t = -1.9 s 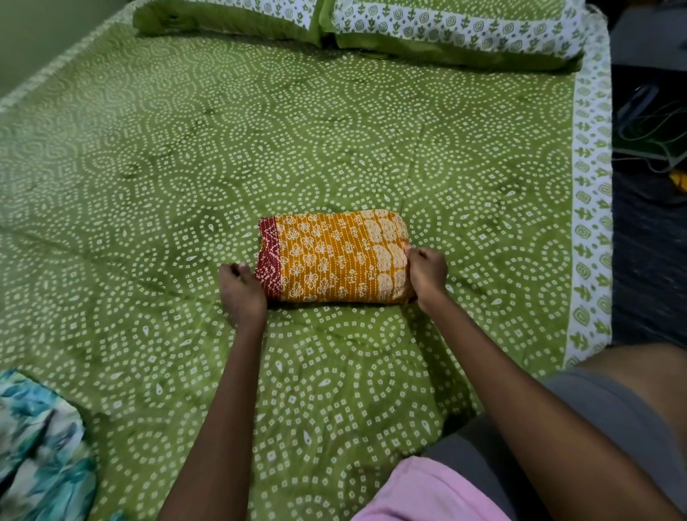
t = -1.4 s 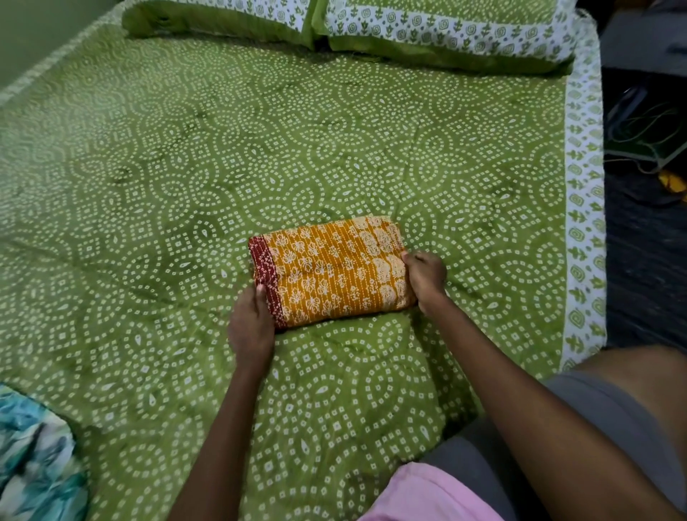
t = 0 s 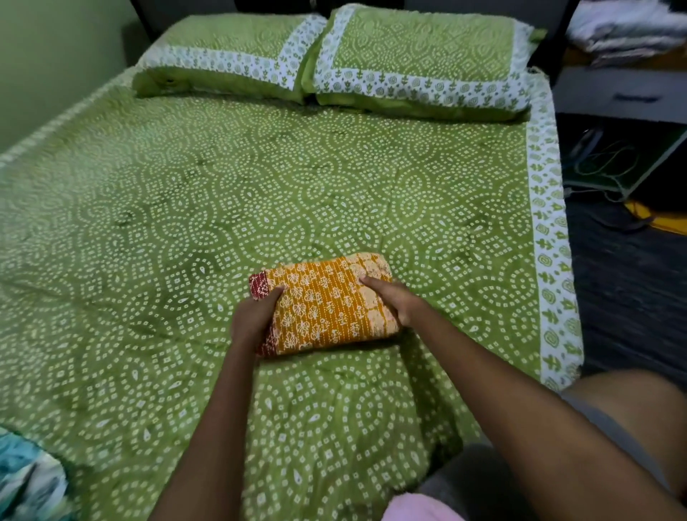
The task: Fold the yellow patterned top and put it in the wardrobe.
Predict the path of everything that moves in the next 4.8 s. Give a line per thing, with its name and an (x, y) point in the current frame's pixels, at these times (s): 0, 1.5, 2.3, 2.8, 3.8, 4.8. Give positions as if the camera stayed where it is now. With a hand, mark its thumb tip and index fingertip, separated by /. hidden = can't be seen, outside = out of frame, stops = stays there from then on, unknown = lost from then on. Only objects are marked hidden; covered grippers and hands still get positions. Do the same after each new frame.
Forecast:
folded yellow patterned top: (323, 304) outside outside hidden hidden hidden
left hand: (280, 284)/(276, 310) outside outside unknown

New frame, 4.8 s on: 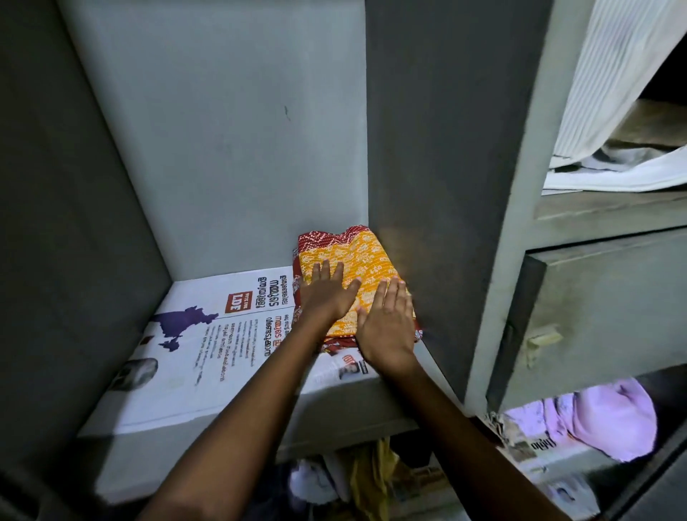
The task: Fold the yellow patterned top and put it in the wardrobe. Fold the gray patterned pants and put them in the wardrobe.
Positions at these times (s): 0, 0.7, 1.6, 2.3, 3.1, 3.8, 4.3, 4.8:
folded yellow patterned top: (350, 277) (350, 262) (350, 262) hidden hidden hidden hidden hidden
left hand: (358, 278)/(340, 259) (372, 366)/(357, 339) unknown
right hand: (360, 303)/(385, 278) (384, 377)/(372, 361) unknown

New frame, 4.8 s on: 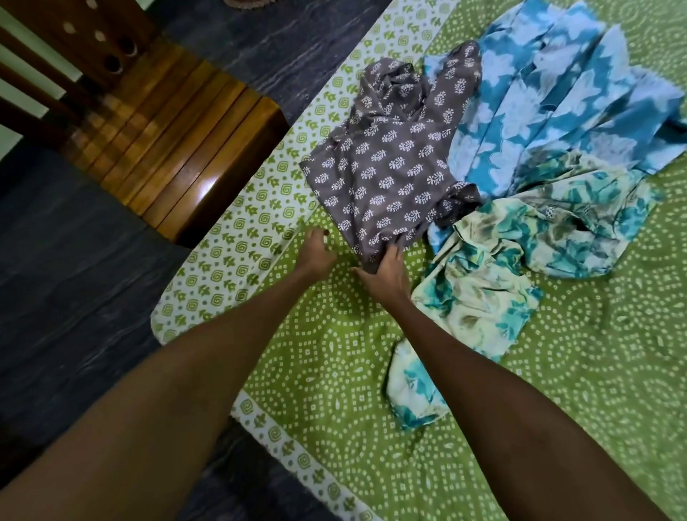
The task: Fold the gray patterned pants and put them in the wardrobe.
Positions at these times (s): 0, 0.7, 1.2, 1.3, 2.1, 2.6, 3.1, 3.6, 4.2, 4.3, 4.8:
gray patterned garment with pink trim: (393, 161) (405, 175) (408, 208) (405, 211) (359, 369) outside (399, 515) (455, 467) (396, 414) (420, 367) (458, 314)
left hand: (332, 252)/(325, 230) (355, 225)/(355, 219) (377, 285)/(378, 287) (369, 290)/(372, 288) (277, 450)/(278, 474) outside unknown
right hand: (354, 270)/(385, 247) (427, 275)/(427, 276) (427, 318)/(420, 311) (441, 318)/(433, 323) (462, 426)/(475, 506) unknown

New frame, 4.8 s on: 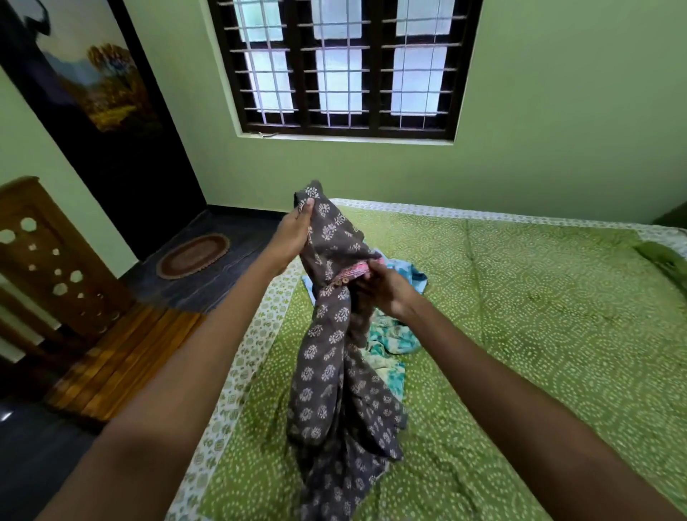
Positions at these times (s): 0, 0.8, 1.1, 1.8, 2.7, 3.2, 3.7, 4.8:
gray patterned garment with pink trim: (335, 349) (338, 315) (333, 314) (352, 316) (352, 330) (362, 329) (366, 327) (376, 332)
left hand: (310, 198)/(323, 213) (299, 178)/(310, 193) (325, 159)/(337, 174) (294, 247)/(304, 260) (277, 243)/(276, 246) (279, 255)/(277, 248) (281, 254)/(275, 244) (380, 229)/(381, 230)
right hand: (363, 263)/(359, 272) (405, 256)/(404, 254) (328, 305)/(314, 323) (425, 239)/(411, 237) (461, 256)/(459, 255) (469, 266)/(470, 254) (480, 277)/(480, 263) (395, 234)/(379, 222)

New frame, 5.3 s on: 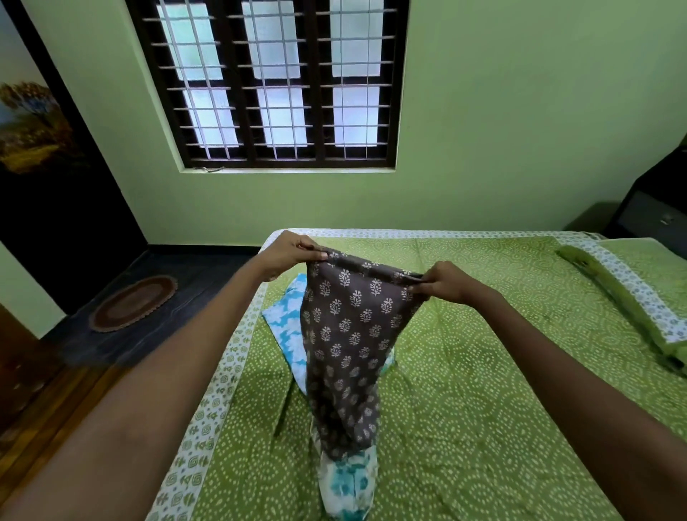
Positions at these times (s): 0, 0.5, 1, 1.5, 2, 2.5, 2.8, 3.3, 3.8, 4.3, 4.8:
gray patterned garment with pink trim: (350, 344) (368, 327) (435, 338) (536, 362) (631, 300) (639, 334) (597, 419) (596, 434) (577, 442) stops
left hand: (323, 260)/(327, 259) (333, 249)/(335, 241) (418, 259)/(416, 256) (519, 264)/(523, 257) (612, 227)/(606, 227) (599, 344)/(599, 338) (547, 488)/(545, 486) (565, 493)/(556, 490) outside/(550, 480) (576, 516)/(552, 478) (526, 445)/(524, 437)
right hand: (411, 288)/(426, 301) (431, 258)/(437, 262) (534, 288)/(533, 295) (643, 294)/(644, 301) outside outside outside outside (591, 466)/(606, 450) (596, 463)/(620, 460) (548, 467)/(565, 466)

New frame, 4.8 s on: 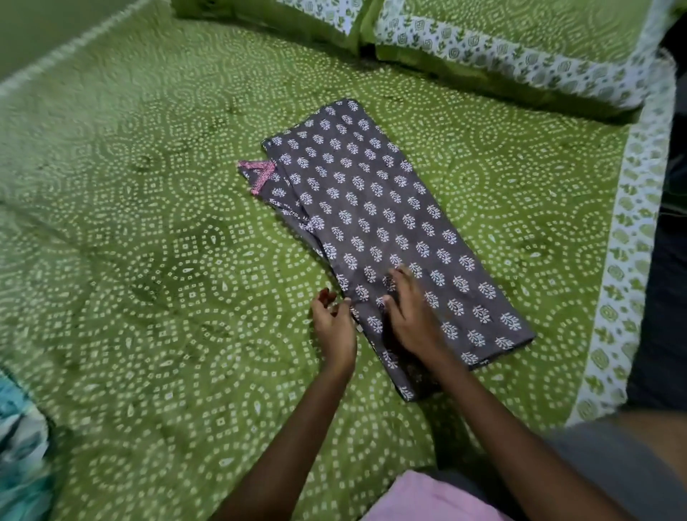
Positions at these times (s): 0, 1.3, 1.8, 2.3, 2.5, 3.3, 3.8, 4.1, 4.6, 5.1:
gray patterned garment with pink trim: (381, 236) (386, 241) (388, 241) (382, 243) (379, 245) (374, 245) (370, 246) (372, 246) (364, 245) (363, 250)
left hand: (344, 299)/(334, 290) (341, 241)/(348, 248) (290, 187)/(298, 192) (180, 269)/(181, 262) (189, 304)/(188, 301) (214, 270)/(215, 267) (189, 295)/(185, 297) (195, 346)/(201, 317) (177, 340)/(191, 316) (161, 333)/(169, 330)
right hand: (381, 296)/(390, 271) (400, 290)/(391, 299) (392, 292)/(388, 296) (386, 293)/(388, 291) (376, 286)/(386, 281) (355, 289)/(358, 279) (307, 295)/(303, 290) (297, 285)/(253, 264) (289, 275)/(283, 276) (282, 210)/(286, 212)

